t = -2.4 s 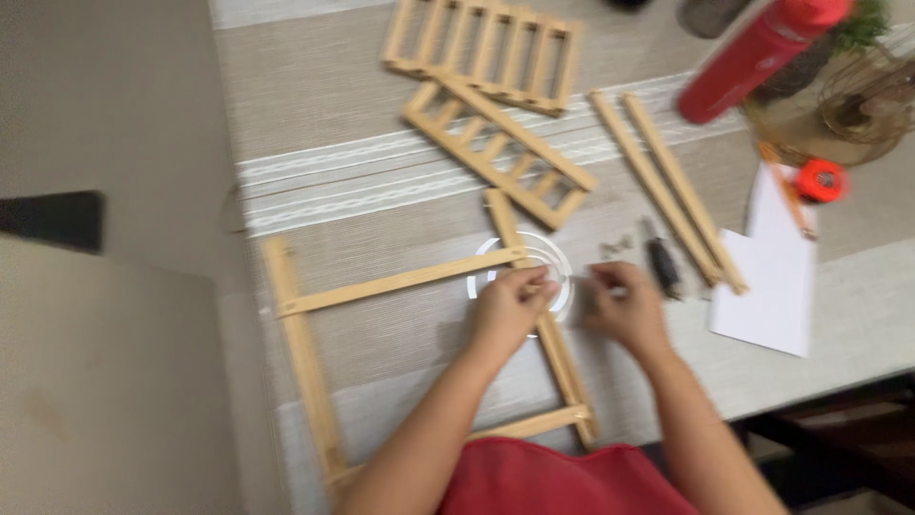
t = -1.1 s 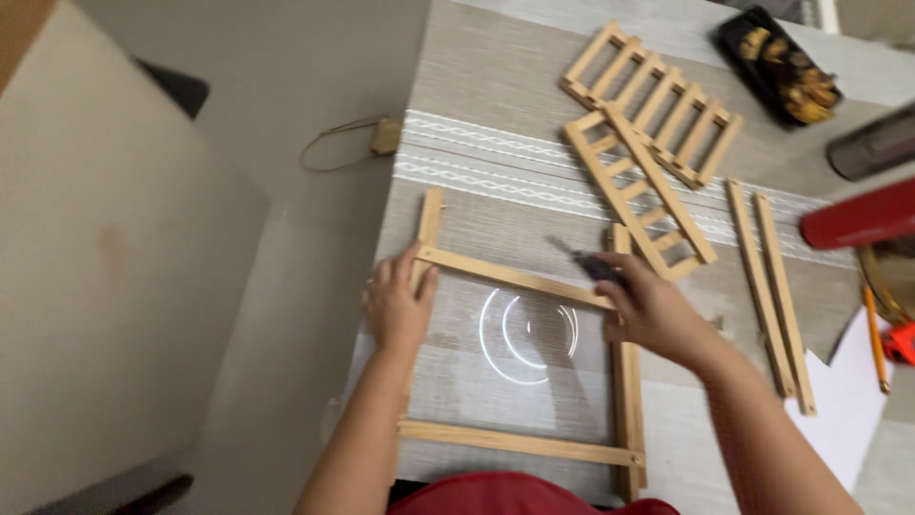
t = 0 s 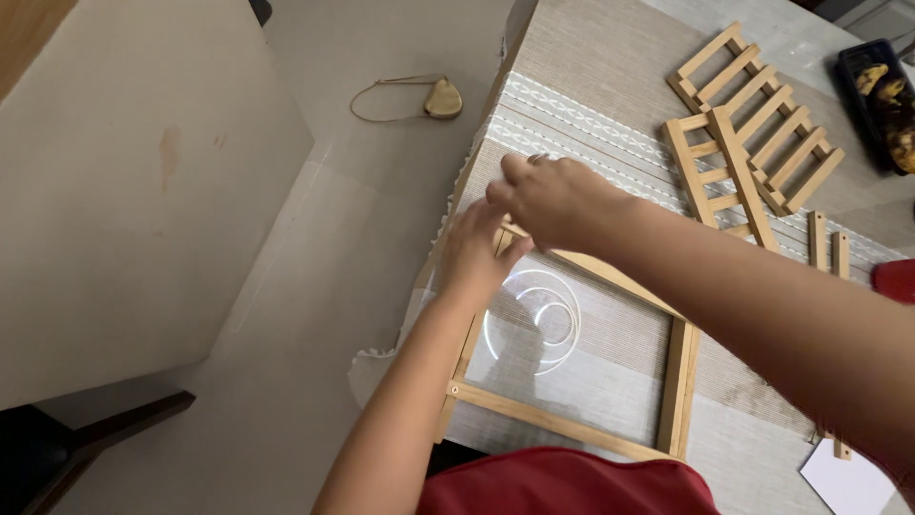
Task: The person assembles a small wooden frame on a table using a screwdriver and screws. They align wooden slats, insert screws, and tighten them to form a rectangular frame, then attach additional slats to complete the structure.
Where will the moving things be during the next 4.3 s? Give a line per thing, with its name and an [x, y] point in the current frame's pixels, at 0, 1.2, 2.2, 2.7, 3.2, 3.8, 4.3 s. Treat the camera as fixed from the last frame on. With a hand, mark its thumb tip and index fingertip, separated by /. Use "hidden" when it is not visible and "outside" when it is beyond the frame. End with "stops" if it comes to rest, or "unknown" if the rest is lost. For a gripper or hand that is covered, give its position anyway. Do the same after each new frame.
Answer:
black screwdriver: [523, 183] [547, 220] [576, 225] [571, 224] [580, 230] [588, 245] [656, 254]
flat wooden slat with end holes: [593, 269] [596, 280] [608, 281] [608, 284] [606, 286] [605, 283] [599, 275]
left hand: [527, 238]/[510, 206] [541, 222]/[533, 191] [544, 233]/[535, 204] [540, 232]/[540, 205] [543, 235]/[538, 203] [508, 243]/[515, 229] [523, 232]/[513, 224]
right hand: [533, 232]/[502, 192] [539, 229]/[549, 206] [553, 255]/[533, 210] [562, 245]/[542, 208] [559, 235]/[543, 202] [581, 248]/[563, 224] [636, 261]/[623, 240]

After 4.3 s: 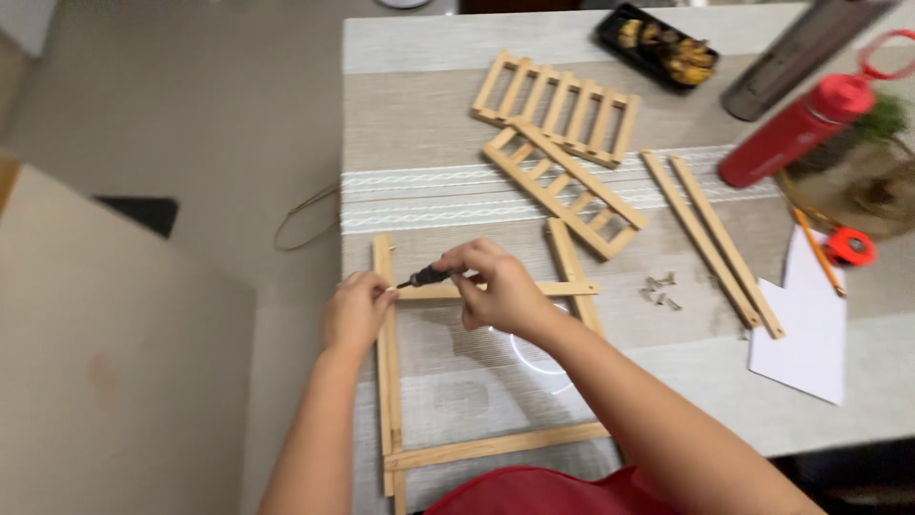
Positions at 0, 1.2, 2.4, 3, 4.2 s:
black screwdriver: [429, 276] [710, 370] [667, 397] [688, 410] [682, 416]
flat wooden slat with end holes: [489, 290] [475, 276] [475, 276] [475, 276] [494, 239]
paired wooden side rail: [589, 326] [589, 326] [589, 326] [603, 313] [612, 317]
left hand: [395, 292]/[385, 289] [658, 308]/[658, 298] [622, 411]/[627, 393] [629, 379]/[609, 321] [501, 232]/[485, 223]
right hand: [458, 279]/[439, 268] [744, 394]/[736, 382] [683, 427]/[672, 408] [688, 421]/[715, 406] [702, 439]/[703, 409]

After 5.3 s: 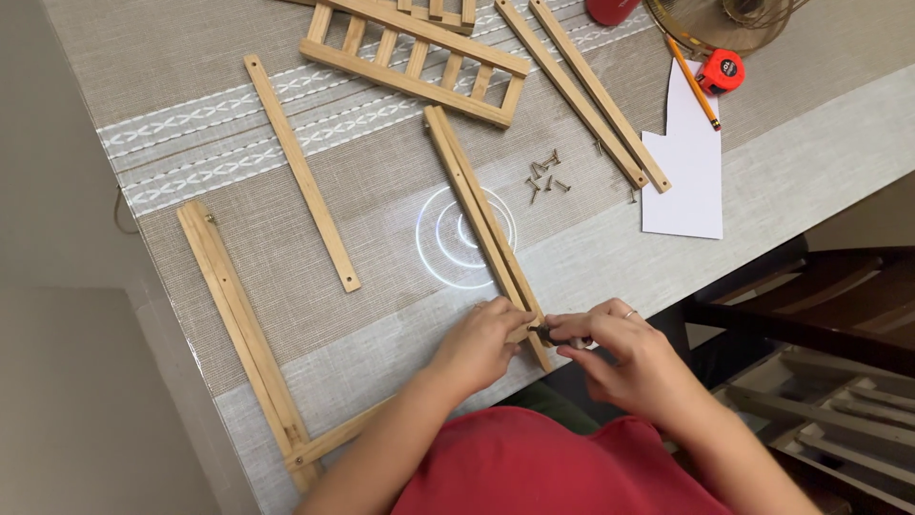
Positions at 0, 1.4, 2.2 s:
paired wooden side rail: [486, 233] [469, 236] [449, 249]
left hand: [516, 351]/[531, 316] [500, 315]/[515, 275] [520, 350]/[528, 297]
right hand: [569, 358]/[557, 334] [576, 358]/[552, 315] [558, 357]/[568, 336]

